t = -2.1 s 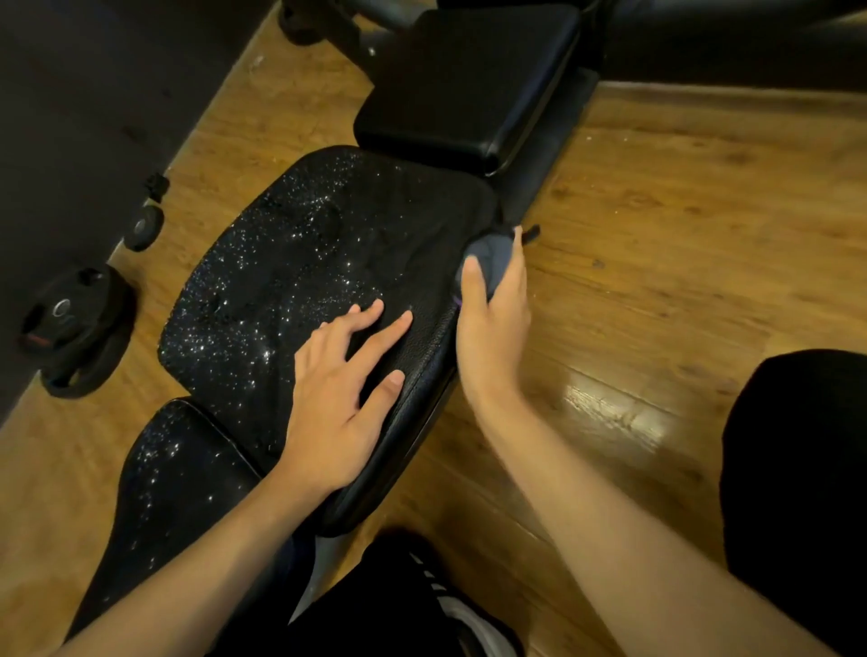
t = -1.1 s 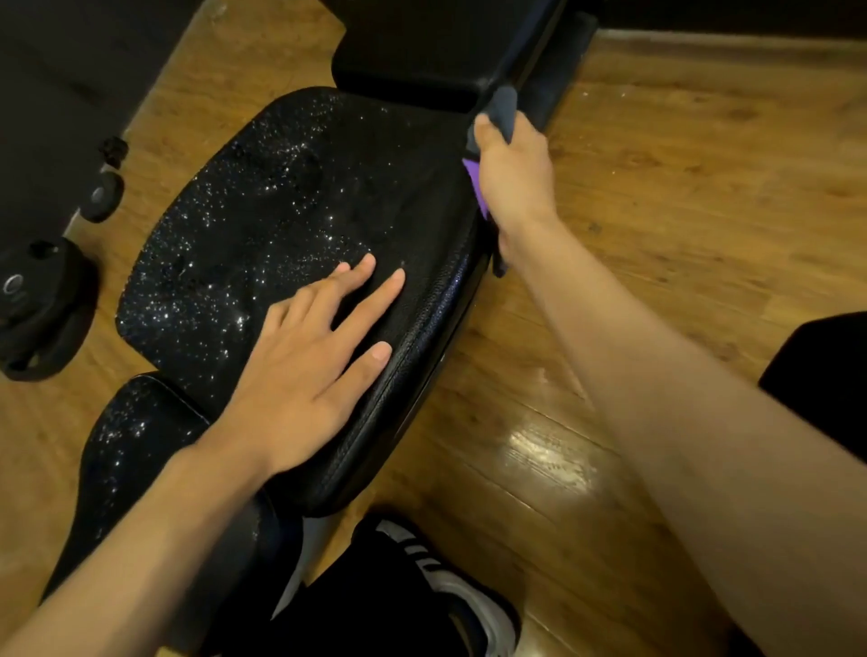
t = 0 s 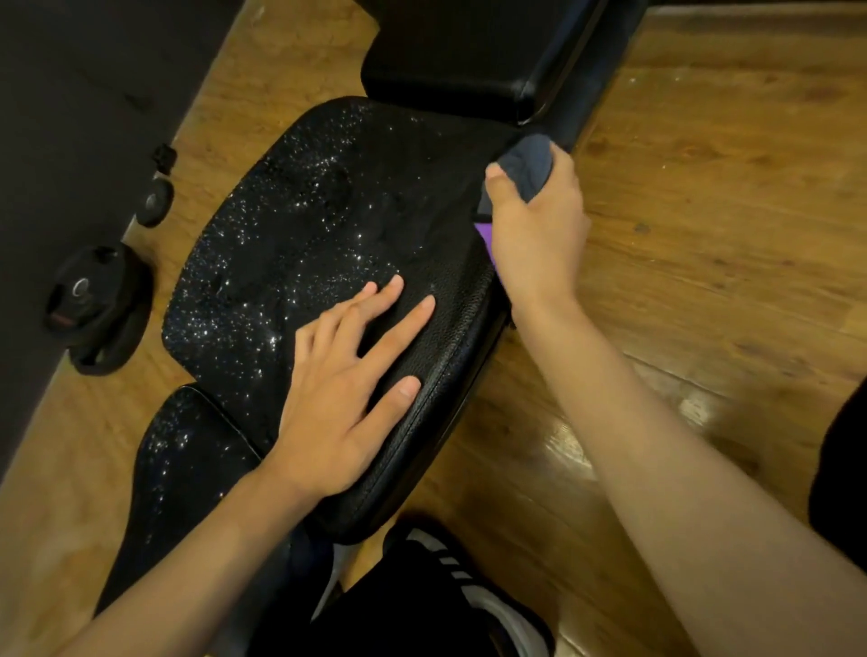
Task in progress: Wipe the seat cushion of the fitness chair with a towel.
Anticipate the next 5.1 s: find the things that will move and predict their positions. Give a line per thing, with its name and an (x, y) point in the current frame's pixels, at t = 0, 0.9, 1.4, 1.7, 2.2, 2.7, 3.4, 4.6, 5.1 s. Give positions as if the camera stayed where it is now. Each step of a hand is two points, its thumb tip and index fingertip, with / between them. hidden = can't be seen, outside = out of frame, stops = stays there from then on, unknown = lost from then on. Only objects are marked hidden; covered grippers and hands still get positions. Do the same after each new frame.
gray and purple towel: (515, 187) (509, 222) (426, 417) (454, 354) (398, 434) (390, 467) (383, 480) (519, 175) (487, 279)
left hand: (415, 364)/(425, 297) (418, 364)/(426, 297) (398, 367)/(419, 302) (396, 367)/(416, 309) (385, 376)/(408, 316) (382, 372)/(406, 314) (384, 370)/(407, 313) (386, 375)/(416, 317) (386, 375)/(414, 319)
right hand: (499, 163)/(548, 138) (503, 192)/(550, 142) (439, 364)/(502, 324) (416, 315)/(480, 273) (410, 419)/(482, 379) (390, 447)/(464, 403) (391, 437)/(466, 397) (518, 144)/(536, 139) (474, 260)/(544, 216)

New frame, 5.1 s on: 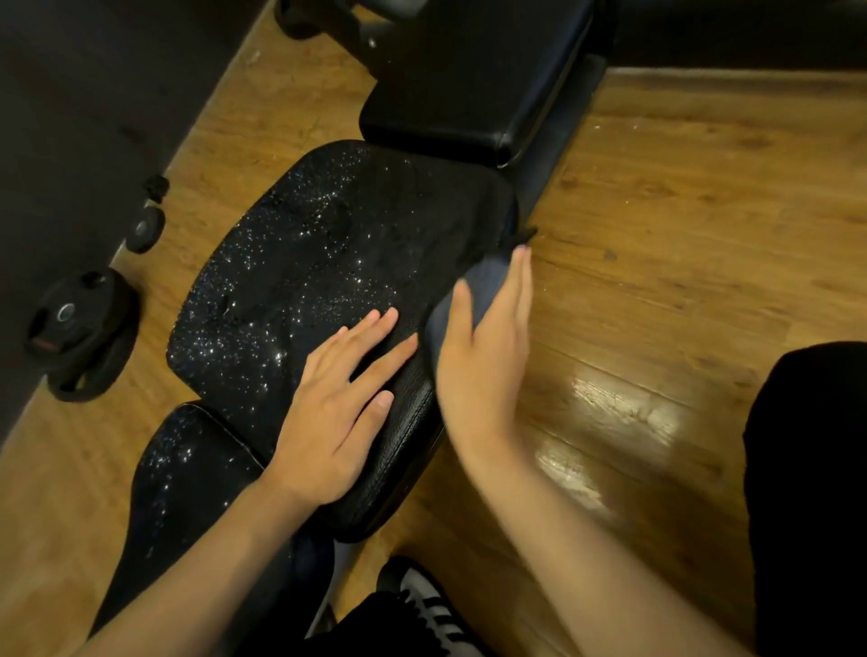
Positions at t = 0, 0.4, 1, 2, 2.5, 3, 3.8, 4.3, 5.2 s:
gray and purple towel: (474, 298) (491, 223) (501, 214) (504, 191) (519, 217) (484, 331) (451, 239) (435, 200) (444, 193)
right hand: (463, 282)/(521, 245) (491, 201)/(524, 180) (501, 193)/(511, 187) (522, 167)/(536, 128) (508, 215)/(536, 179) (466, 345)/(513, 307) (422, 250)/(410, 204) (430, 204)/(390, 179) (428, 208)/(391, 201)

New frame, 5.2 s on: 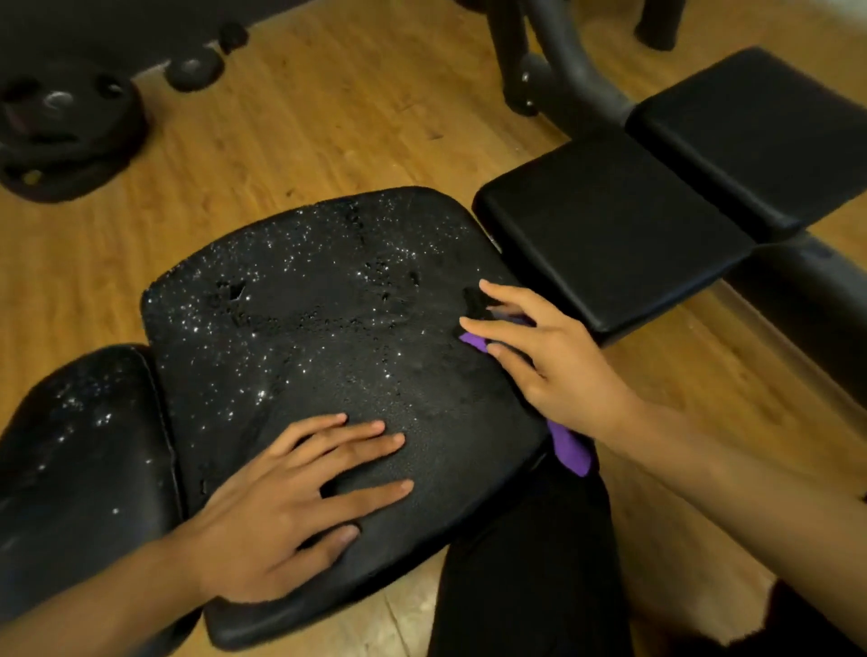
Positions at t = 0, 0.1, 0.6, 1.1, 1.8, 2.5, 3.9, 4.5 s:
gray and purple towel: (518, 347) (514, 342) (532, 365) (547, 333) (519, 312) (464, 244) (411, 202) (444, 232)
left hand: (360, 513)/(409, 474) (362, 508)/(410, 467) (382, 500)/(397, 443) (482, 475)/(453, 392) (441, 431)/(402, 363) (440, 436)/(406, 372) (438, 439)/(405, 377) (439, 441)/(405, 379)
right hand: (493, 347)/(464, 316) (495, 340)/(472, 314) (514, 395)/(498, 339) (528, 377)/(523, 313) (482, 343)/(503, 274) (434, 266)/(443, 215) (392, 208)/(380, 178) (424, 248)/(417, 203)

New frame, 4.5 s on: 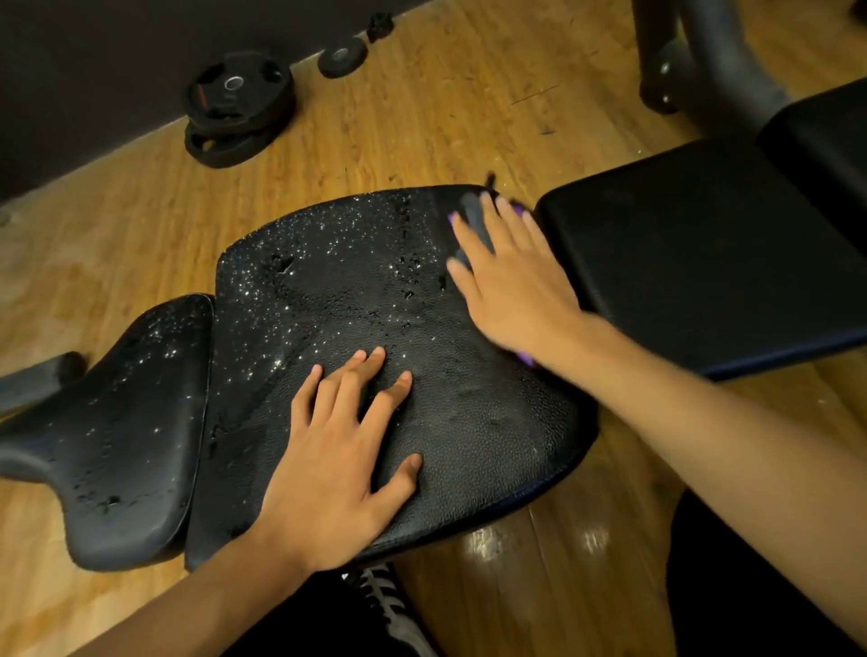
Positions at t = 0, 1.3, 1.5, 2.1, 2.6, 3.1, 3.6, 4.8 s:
gray and purple towel: (484, 237) (507, 232) (527, 259) (516, 285) (483, 224) (498, 288) (524, 350) (491, 250)
left hand: (416, 454)/(406, 382) (417, 447)/(407, 377) (417, 447)/(406, 374) (419, 444)/(410, 370) (417, 443)/(407, 371) (412, 438)/(397, 374) (419, 439)/(398, 375) (429, 432)/(404, 358)
right hand: (455, 251)/(463, 203) (481, 233)/(501, 193) (494, 281)/(526, 230) (484, 295)/(505, 261) (439, 233)/(445, 193) (480, 334)/(483, 286) (508, 369)/(520, 348) (452, 259)/(454, 211)

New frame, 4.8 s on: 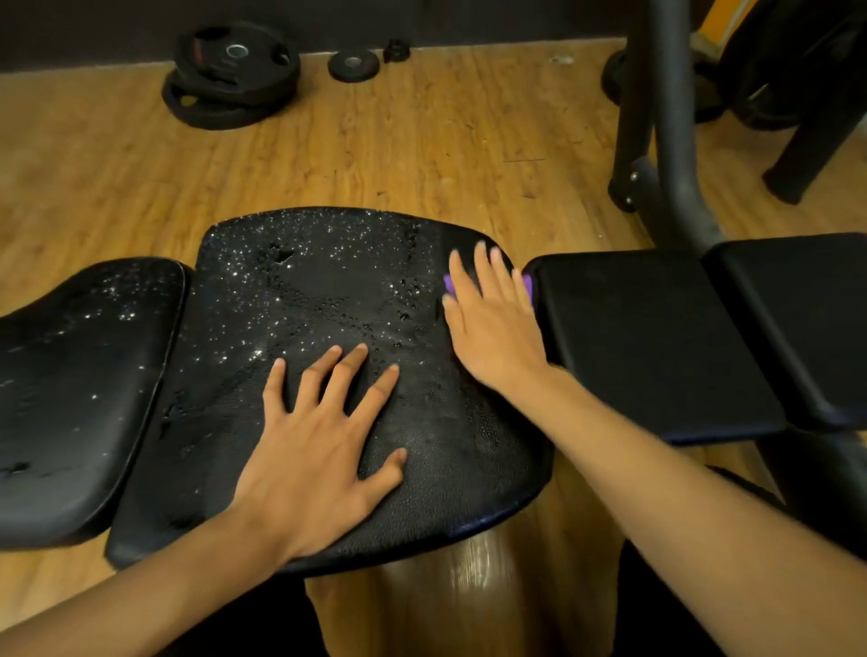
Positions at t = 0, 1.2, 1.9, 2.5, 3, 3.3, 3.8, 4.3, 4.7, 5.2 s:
gray and purple towel: (485, 295) (493, 346) (484, 305) (507, 394) (491, 289) (472, 388) (445, 263) (443, 319) (436, 264) (422, 231)
right hand: (450, 294)/(460, 252) (458, 357)/(462, 313) (460, 311)/(470, 270) (479, 417)/(491, 359) (455, 304)/(475, 262) (444, 421)/(448, 336) (439, 286)/(424, 221) (415, 321)/(422, 267) (410, 270)/(413, 229) (397, 230)/(405, 202)

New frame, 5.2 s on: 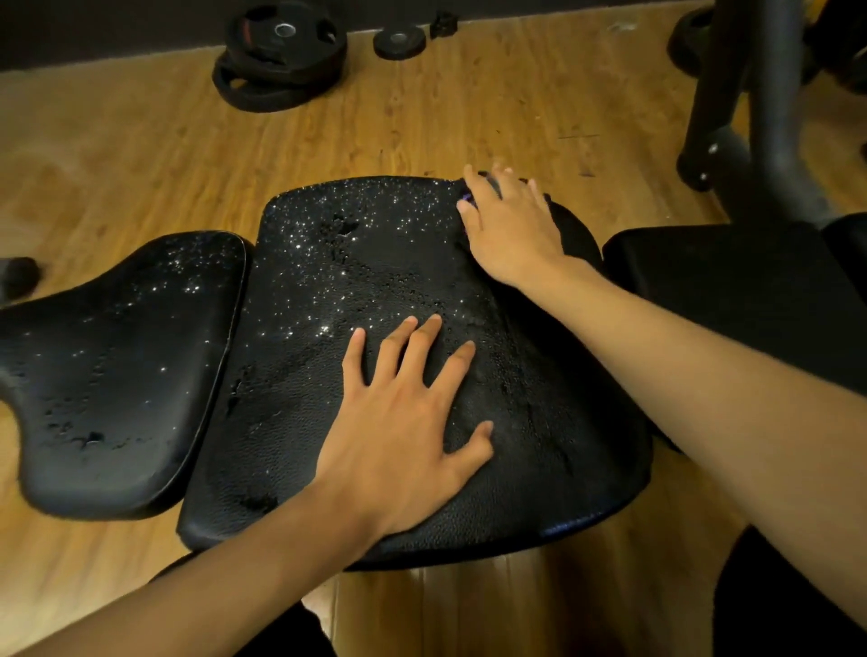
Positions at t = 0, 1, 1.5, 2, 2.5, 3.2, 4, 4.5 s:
gray and purple towel: (493, 203) (530, 346) (537, 392) (552, 330) (547, 222) (573, 280) (505, 282) (505, 333)
left hand: (488, 422)/(463, 349) (463, 397)/(461, 347) (463, 399)/(459, 348) (463, 400)/(459, 350) (462, 398)/(460, 349) (465, 398)/(460, 348) (331, 378)/(330, 344) (239, 380)/(237, 319)
right hand: (467, 201)/(474, 171) (507, 333)/(503, 286) (511, 408)/(508, 346) (520, 345)/(522, 291) (520, 222)/(535, 192) (541, 300)/(556, 263) (465, 302)/(477, 247) (465, 348)/(482, 293)

